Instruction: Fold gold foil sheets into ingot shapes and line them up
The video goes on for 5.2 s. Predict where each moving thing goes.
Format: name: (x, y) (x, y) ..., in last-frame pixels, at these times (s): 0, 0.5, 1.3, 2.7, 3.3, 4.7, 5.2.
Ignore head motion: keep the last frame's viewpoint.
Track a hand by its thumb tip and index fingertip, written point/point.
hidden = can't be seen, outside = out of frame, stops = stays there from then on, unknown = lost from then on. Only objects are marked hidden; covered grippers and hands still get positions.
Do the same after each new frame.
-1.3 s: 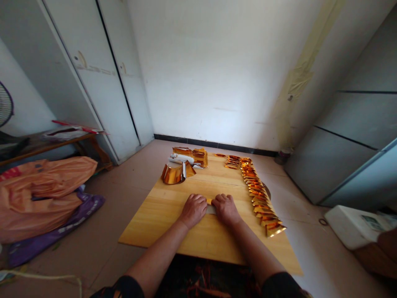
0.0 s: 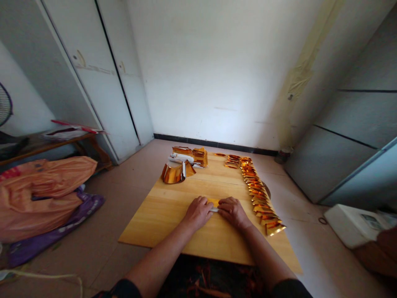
right hand: (219, 210)/(217, 211) (220, 213)/(217, 212) (218, 207)/(218, 208) (218, 211)/(213, 211) (212, 215)/(210, 216) (210, 212)/(210, 214) (212, 214)/(209, 212)

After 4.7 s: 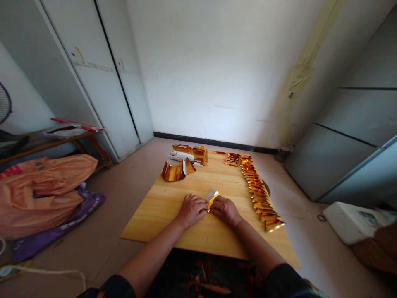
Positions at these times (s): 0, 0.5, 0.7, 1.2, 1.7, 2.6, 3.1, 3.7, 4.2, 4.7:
left hand: (206, 211)/(208, 211) (206, 208)/(207, 209) (205, 209)/(207, 211) (201, 211)/(207, 210) (201, 211)/(209, 208) (209, 206)/(209, 206) (203, 202)/(205, 206) (202, 205)/(204, 207) (207, 206)/(208, 208) (207, 208)/(208, 209)
right hand: (211, 209)/(210, 211) (212, 211)/(209, 210) (212, 207)/(211, 210) (212, 204)/(213, 207) (214, 203)/(213, 207) (217, 204)/(212, 202) (215, 211)/(212, 212) (213, 211)/(212, 214) (217, 212)/(211, 208) (217, 206)/(215, 209)

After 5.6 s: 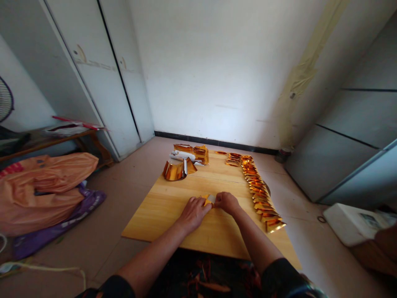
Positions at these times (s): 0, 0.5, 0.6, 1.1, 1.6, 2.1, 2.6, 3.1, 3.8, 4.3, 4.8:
left hand: (207, 210)/(211, 206) (208, 211)/(212, 207) (208, 211)/(212, 207) (209, 210)/(210, 210) (203, 204)/(206, 203) (199, 202)/(205, 206) (202, 207)/(204, 207) (202, 207)/(206, 203) (202, 208)/(208, 199) (203, 208)/(204, 206) (204, 208)/(204, 204)
right hand: (215, 205)/(216, 204) (217, 205)/(217, 204) (219, 205)/(216, 205) (216, 206)/(217, 203) (215, 210)/(212, 213) (213, 216)/(207, 211) (210, 214)/(207, 209) (206, 209)/(204, 212) (207, 211)/(205, 214) (208, 210)/(205, 212) (208, 207)/(209, 209)

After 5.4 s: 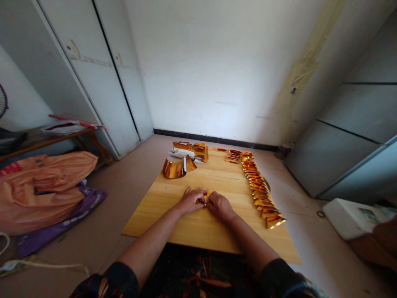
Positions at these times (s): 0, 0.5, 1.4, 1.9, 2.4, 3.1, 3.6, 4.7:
left hand: (204, 205)/(204, 204) (205, 205)/(206, 202) (205, 205)/(205, 205) (204, 206)/(205, 206) (201, 202)/(210, 202) (202, 201)/(206, 199) (202, 201)/(204, 198) (203, 196)/(207, 195)
right hand: (208, 203)/(208, 205) (206, 201)/(207, 202) (212, 201)/(210, 202) (209, 204)/(210, 202) (215, 195)/(214, 198) (213, 199)/(212, 202) (210, 200)/(211, 201) (217, 198)/(216, 201)

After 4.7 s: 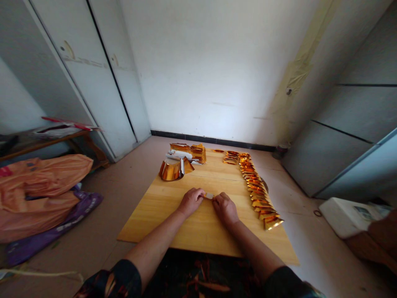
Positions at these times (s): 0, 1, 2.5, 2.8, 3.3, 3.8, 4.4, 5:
right hand: (215, 200)/(214, 202) (220, 199)/(217, 199) (218, 197)/(216, 197) (215, 196)/(214, 196) (214, 195)/(215, 195) (202, 195)/(215, 192) (212, 200)/(214, 195) (220, 197)/(216, 197)

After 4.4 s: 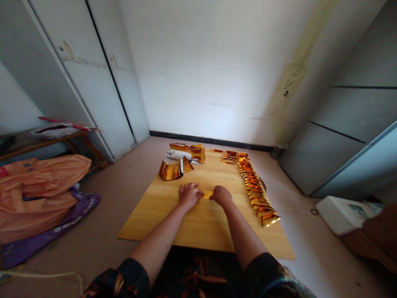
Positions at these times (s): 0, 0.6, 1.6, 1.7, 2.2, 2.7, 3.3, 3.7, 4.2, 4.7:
left hand: (200, 195)/(203, 195) (202, 199)/(204, 195) (203, 196)/(205, 196) (203, 195)/(204, 196) (202, 195)/(205, 191) (204, 197)/(206, 187) (204, 198)/(207, 188) (206, 197)/(205, 187) (204, 197)/(203, 190) (203, 195)/(203, 186)
right hand: (211, 199)/(213, 194) (219, 196)/(215, 197) (213, 199)/(213, 198) (213, 198)/(212, 198) (212, 196)/(213, 199) (213, 195)/(213, 198) (215, 195)/(213, 198) (214, 196)/(212, 197) (216, 196)/(213, 198) (219, 190)/(218, 194)

